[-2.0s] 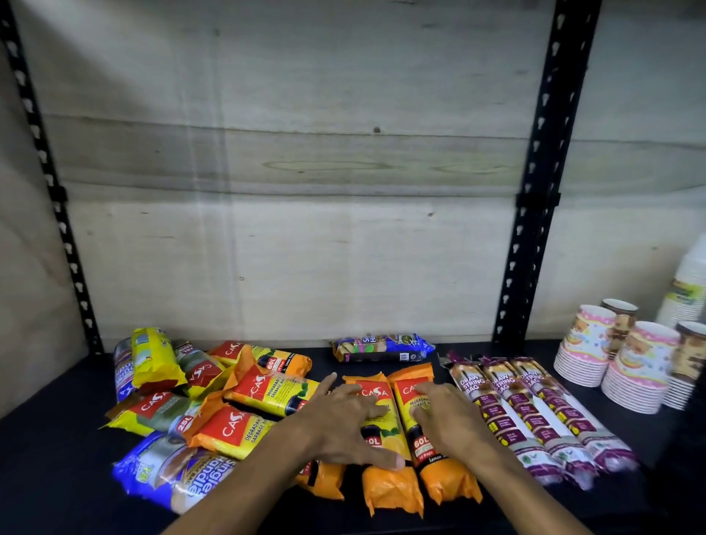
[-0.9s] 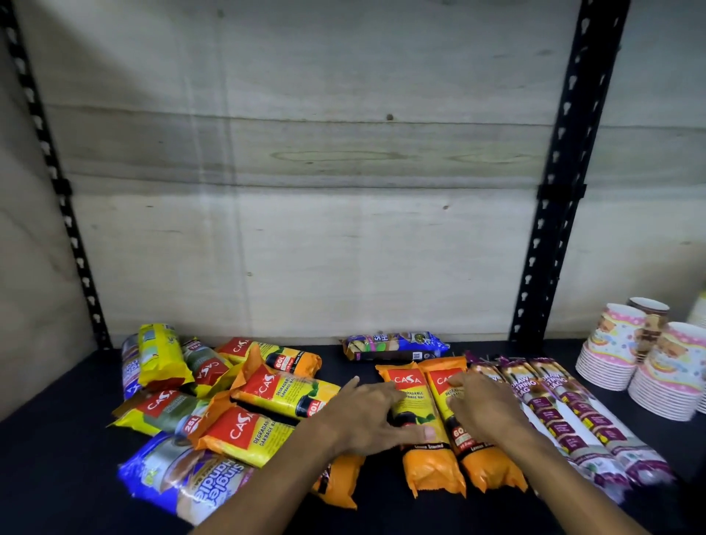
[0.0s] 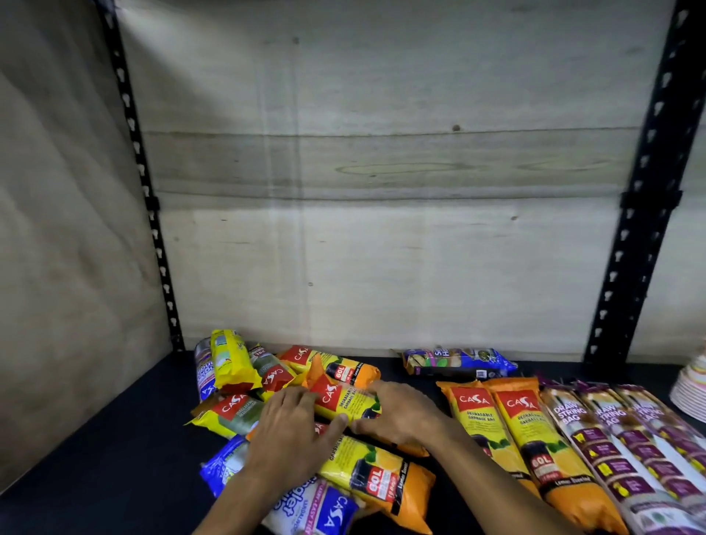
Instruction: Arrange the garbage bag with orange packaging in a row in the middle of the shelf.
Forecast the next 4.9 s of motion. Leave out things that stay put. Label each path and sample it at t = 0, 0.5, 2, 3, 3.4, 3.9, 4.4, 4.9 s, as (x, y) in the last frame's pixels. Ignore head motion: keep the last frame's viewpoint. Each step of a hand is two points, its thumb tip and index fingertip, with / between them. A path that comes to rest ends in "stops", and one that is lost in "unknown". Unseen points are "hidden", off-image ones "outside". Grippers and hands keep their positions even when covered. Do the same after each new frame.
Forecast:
orange garbage bag pack: (359, 405) (369, 402) (534, 436) (524, 437) (521, 437) (520, 440) (518, 439) (525, 440)
orange garbage bag pack: (347, 463) (354, 463) (395, 446) (405, 442) (417, 442) (438, 443) (442, 443) (430, 436)
left hand: (347, 412)/(321, 390) (381, 479)/(367, 435) (408, 473)/(406, 436) (422, 446)/(402, 405) (428, 433)/(412, 391) (446, 439)/(434, 389) (454, 441)/(441, 391) (363, 395)/(352, 372)
right hand: (349, 426)/(365, 399) (361, 418)/(369, 393) (497, 423)/(520, 387) (495, 414)/(505, 382) (501, 409)/(502, 378) (501, 410)/(502, 379) (500, 411)/(503, 380) (439, 378)/(445, 355)

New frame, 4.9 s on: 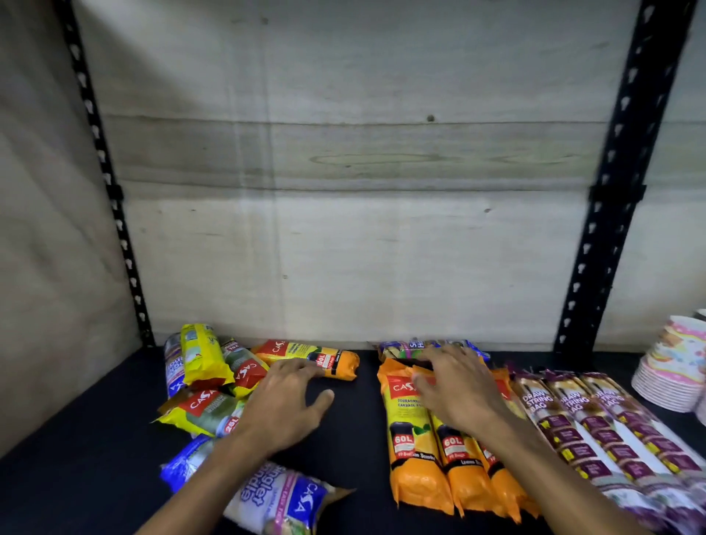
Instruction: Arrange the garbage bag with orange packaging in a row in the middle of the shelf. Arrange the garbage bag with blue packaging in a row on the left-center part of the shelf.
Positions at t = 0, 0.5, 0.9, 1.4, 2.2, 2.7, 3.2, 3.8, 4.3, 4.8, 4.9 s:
orange garbage bag pack: (309, 359) (303, 355) (301, 355) (314, 354) (419, 409) (428, 419) stops
blue garbage bag pack: (432, 351) (432, 351) (432, 351) (432, 351) (432, 351) (432, 351) (426, 352) (422, 350) (420, 335) (384, 333) (375, 341)
blue garbage bag pack: (254, 489) (254, 489) (254, 489) (254, 489) (254, 489) (254, 489) (254, 489) (254, 489) (260, 499) (292, 447) (294, 437)
left hand: (334, 388)/(325, 365) (283, 393)/(274, 367) (282, 388)/(274, 368) (281, 387)/(274, 370) (279, 388)/(270, 374) (277, 389)/(269, 375) (271, 402)/(264, 391) (256, 415)/(200, 419) (234, 416)/(204, 397) (303, 350)/(298, 319) (307, 340)/(303, 314)
right hand: (411, 369)/(418, 347) (309, 370)/(320, 345) (298, 368)/(310, 345) (320, 370)/(330, 340) (406, 396)/(429, 352) (406, 416)/(426, 370) (418, 353)/(441, 349) (416, 361)/(421, 340) (416, 348)/(416, 319) (365, 335)/(389, 315) (359, 337)/(386, 315)

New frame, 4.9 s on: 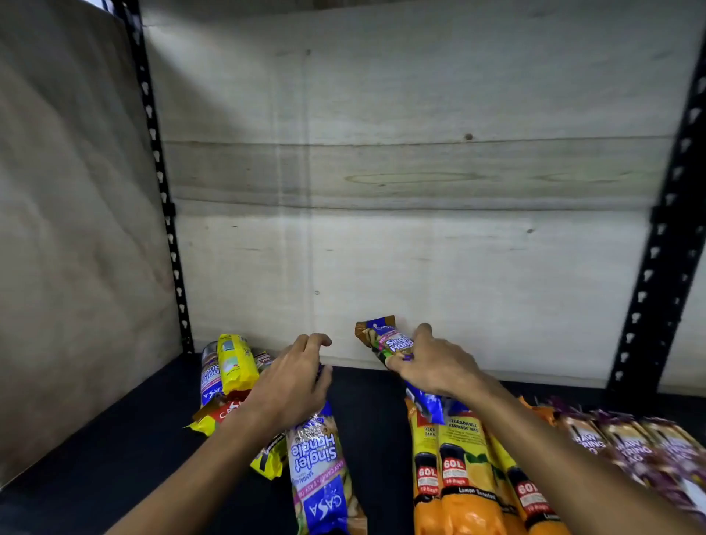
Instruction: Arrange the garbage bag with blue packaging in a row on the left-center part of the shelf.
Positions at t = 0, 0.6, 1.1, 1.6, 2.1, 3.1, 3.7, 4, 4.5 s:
blue garbage bag pack: (405, 364) (393, 433) (387, 449) stops
blue garbage bag pack: (316, 460) (328, 444) (330, 439) (329, 436) (334, 440) (351, 360) (328, 394) (333, 415) (333, 432)
left hand: (334, 359)/(332, 332) (358, 365)/(350, 358) (355, 363)/(351, 360) (280, 398)/(276, 379) (268, 407)/(269, 368) (319, 346)/(301, 340) (331, 343)/(320, 338) (341, 359)/(331, 357) (350, 380)/(339, 373)
right hand: (388, 359)/(417, 337) (360, 408)/(402, 366) (352, 421)/(395, 381) (330, 371)/(358, 374) (313, 394)/(336, 389) (395, 346)/(393, 352) (316, 400)/(343, 429) (321, 409)/(332, 438) (330, 417)/(352, 429)

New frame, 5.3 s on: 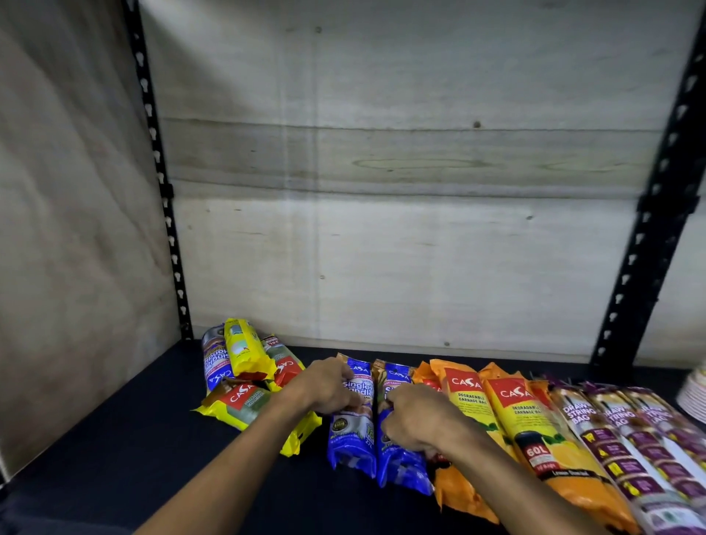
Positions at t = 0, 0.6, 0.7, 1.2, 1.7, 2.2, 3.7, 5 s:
blue garbage bag pack: (400, 427) (384, 404) stops
blue garbage bag pack: (216, 357) (216, 357) (216, 357) (216, 357) (216, 357) (216, 357) (237, 335) (379, 362)
yellow garbage bag pack: (247, 350) (247, 350) (247, 350) (248, 350) (229, 354) (161, 393) (164, 392) (158, 393)
yellow garbage bag pack: (284, 362) (284, 362) (284, 362) (277, 352) (273, 357) (267, 358) (276, 363) (276, 363)
left hand: (363, 396)/(352, 370) (322, 342)/(317, 350) (292, 330)/(283, 331) (266, 334)/(229, 331) (242, 335)/(219, 335) (173, 377)/(152, 378) (185, 365)/(160, 359) (367, 354)/(362, 371)
right hand: (395, 424)/(394, 414) (362, 373)/(377, 369) (336, 360)/(354, 365) (274, 375)/(297, 369) (278, 375)/(299, 361) (278, 374)/(296, 359) (232, 349)/(250, 328) (392, 338)/(399, 300)

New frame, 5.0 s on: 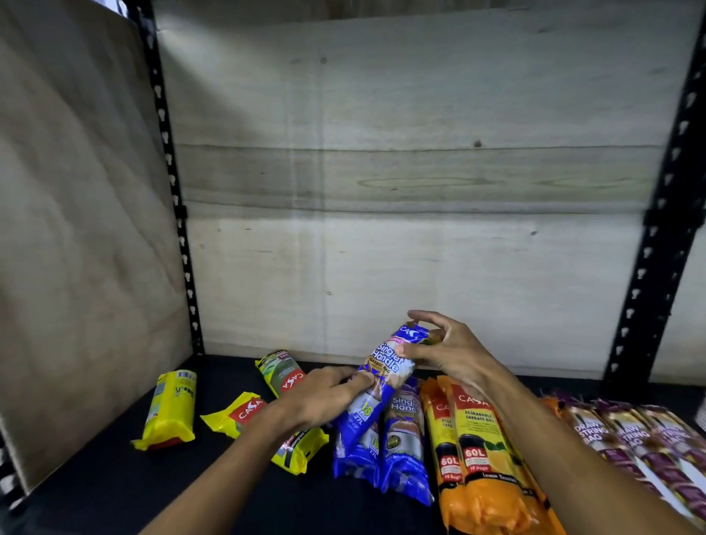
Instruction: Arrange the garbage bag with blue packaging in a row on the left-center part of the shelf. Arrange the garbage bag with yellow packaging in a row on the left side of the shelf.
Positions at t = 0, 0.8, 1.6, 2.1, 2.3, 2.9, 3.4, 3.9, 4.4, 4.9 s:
blue garbage bag pack: (382, 381) (378, 415) (338, 394) stops
yellow garbage bag pack: (285, 375) (285, 375) (285, 375) (279, 377) (287, 374) (310, 390) (296, 407) (301, 407) (304, 416) (304, 415)
yellow garbage bag pack: (268, 429) (268, 429) (266, 431) (266, 428) (267, 428) (256, 429) (252, 423) (258, 418) (270, 411) (269, 414)
left hand: (372, 371)/(368, 388) (381, 392)/(357, 401) (297, 406)/(258, 401) (287, 420)/(257, 394) (280, 426)/(258, 392) (258, 431)/(260, 397) (245, 426)/(262, 389) (265, 418)/(271, 387) (281, 409)/(278, 381) (211, 421)/(158, 385)
right hand: (396, 355)/(404, 317) (379, 366)/(380, 358) (293, 361)/(313, 356) (272, 383)/(292, 373) (279, 382)/(301, 377) (335, 389)/(308, 373) (322, 394)/(289, 395) (289, 417)/(314, 373) (290, 426)/(319, 387) (297, 401)/(321, 379)

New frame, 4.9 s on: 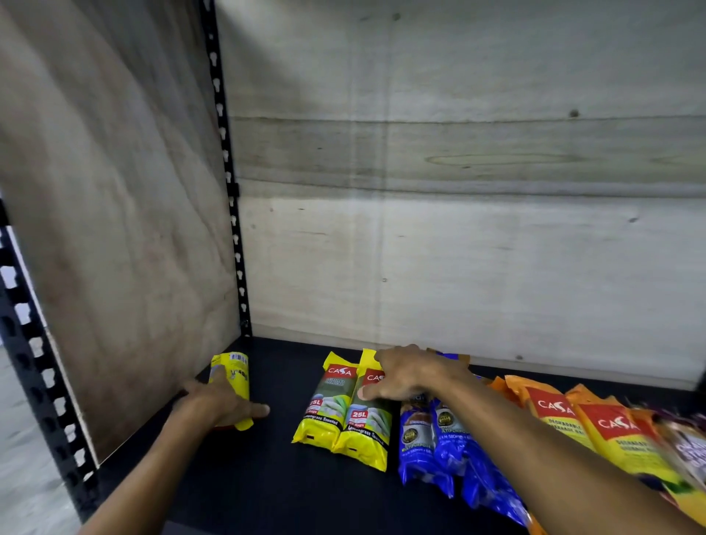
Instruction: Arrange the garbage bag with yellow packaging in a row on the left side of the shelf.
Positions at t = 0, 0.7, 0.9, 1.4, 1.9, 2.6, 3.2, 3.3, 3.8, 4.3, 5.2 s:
blue garbage bag pack: (450, 417) (450, 417) (450, 417) (450, 417) (450, 417) (450, 417) (450, 417) (450, 417) (450, 417) (471, 419) (464, 415)
yellow garbage bag pack: (229, 389) (281, 342) (296, 333) (304, 362) (295, 384) (291, 389) (295, 394) stops
left hand: (267, 407)/(213, 366) (289, 305)/(255, 297) (311, 293)/(264, 273) (309, 372)/(305, 368) (293, 389)/(295, 395) (296, 378)/(288, 367) (320, 387)/(303, 358) (321, 389)/(304, 359) (344, 374)/(321, 349) (439, 394)/(432, 369) outside/(643, 463)
right hand: (358, 394)/(377, 371) (276, 365)/(289, 316) (279, 339)/(297, 323) (306, 346)/(314, 349) (327, 386)/(345, 379) (327, 401)/(352, 387) (328, 409)/(356, 399) (330, 411)/(357, 401) (387, 364)/(404, 343) (468, 385)/(461, 390) outside/(625, 460)

